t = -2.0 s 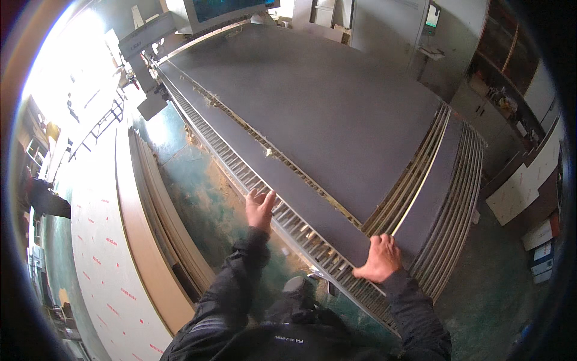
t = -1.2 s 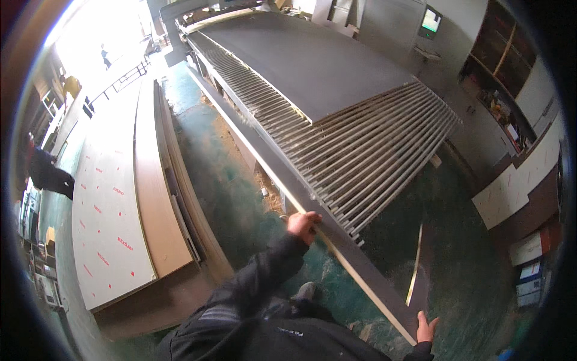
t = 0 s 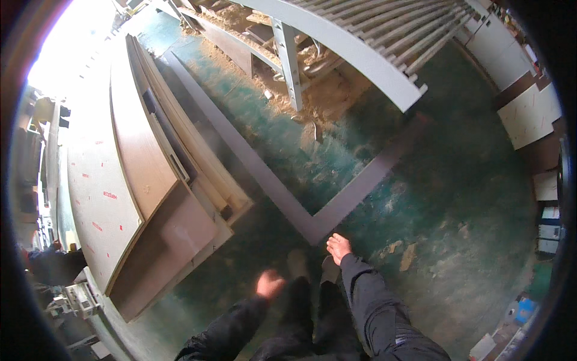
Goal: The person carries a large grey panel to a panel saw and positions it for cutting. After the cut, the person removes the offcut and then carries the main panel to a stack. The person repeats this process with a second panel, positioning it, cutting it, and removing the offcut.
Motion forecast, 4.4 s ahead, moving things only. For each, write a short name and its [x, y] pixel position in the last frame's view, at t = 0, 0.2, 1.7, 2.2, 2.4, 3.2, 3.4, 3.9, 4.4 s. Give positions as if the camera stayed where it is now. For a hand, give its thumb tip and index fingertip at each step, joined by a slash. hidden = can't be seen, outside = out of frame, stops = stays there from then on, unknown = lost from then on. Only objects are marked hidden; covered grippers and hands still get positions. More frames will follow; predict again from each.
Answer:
left hand: [283, 280]/[274, 269] [276, 277]/[269, 261] [126, 72]/[125, 74] [120, 33]/[120, 34] [120, 28]/[120, 28] [109, 28]/[109, 29] [112, 24]/[112, 24] [118, 19]/[119, 20] outside
right hand: [329, 242]/[330, 235] [343, 252]/[344, 243] outside outside outside outside outside outside outside

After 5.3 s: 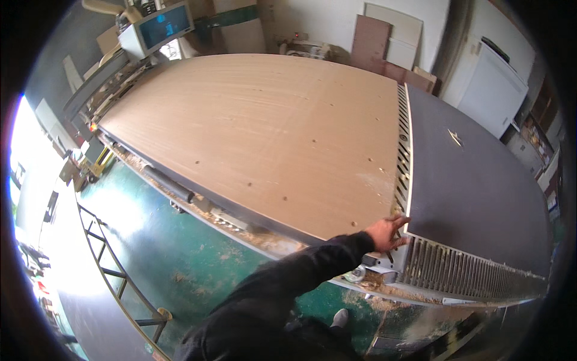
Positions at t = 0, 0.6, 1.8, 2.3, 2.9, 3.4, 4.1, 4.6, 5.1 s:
long hand brush with dark bristles: [356, 242] [264, 164] [186, 179] [268, 95] [118, 145] [217, 152] [203, 109] [346, 125] [332, 109]
left hand: [405, 237]/[405, 216] [240, 216]/[242, 207] [150, 279]/[151, 277] [134, 281]/[136, 280] [103, 208]/[104, 207] [152, 139]/[153, 131] [162, 141]/[162, 133] [158, 146]/[159, 137] [157, 142]/[159, 136]
right hand: [411, 353]/[422, 357] [289, 206]/[291, 205] [228, 206]/[228, 198] [275, 117]/[282, 121] [139, 163]/[141, 158] [210, 193]/[215, 204] [214, 128]/[219, 138] [334, 152]/[340, 153] [330, 133]/[333, 136]

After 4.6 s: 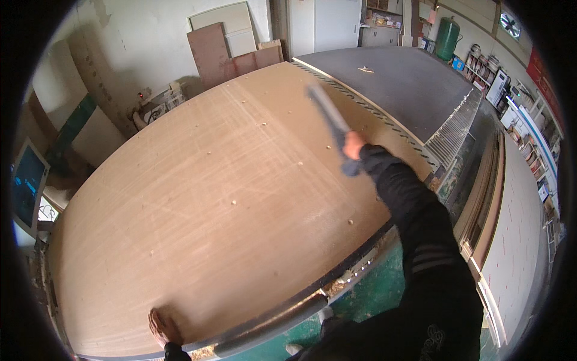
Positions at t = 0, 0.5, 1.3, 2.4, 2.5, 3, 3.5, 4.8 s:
long hand brush with dark bristles: [331, 119] [292, 118] [469, 222] [442, 180] [442, 180] hidden hidden hidden
left hand: [166, 320]/[153, 312] [158, 318]/[150, 311] [198, 316]/[186, 311] [378, 276]/[360, 277] [379, 274]/[360, 275] [377, 255]/[353, 266] [370, 254]/[350, 263] outside
right hand: [344, 146]/[345, 143] [310, 138]/[312, 138] [455, 250]/[456, 248] [437, 208]/[434, 204] [435, 208]/[432, 203] [382, 191]/[376, 183] [382, 192]/[377, 183] [383, 288]/[376, 285]

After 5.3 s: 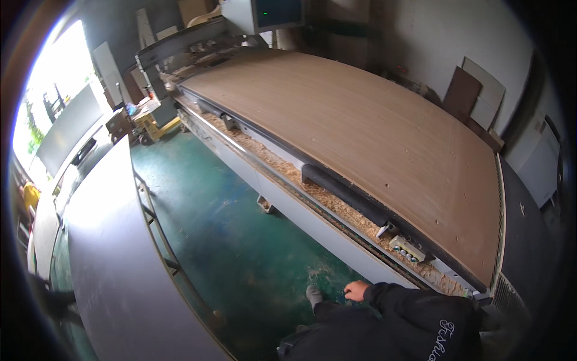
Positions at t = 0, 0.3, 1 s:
large grey panel with corner sticker: [108, 235] [108, 215] hidden
wheeled metal frame cart: [158, 230] [156, 214] hidden
left hand: [218, 343]/[220, 342] [188, 340]/[181, 345] [240, 192]/[239, 189]
right hand: [345, 297]/[344, 292] [316, 273]/[316, 268] [329, 327]/[328, 332]

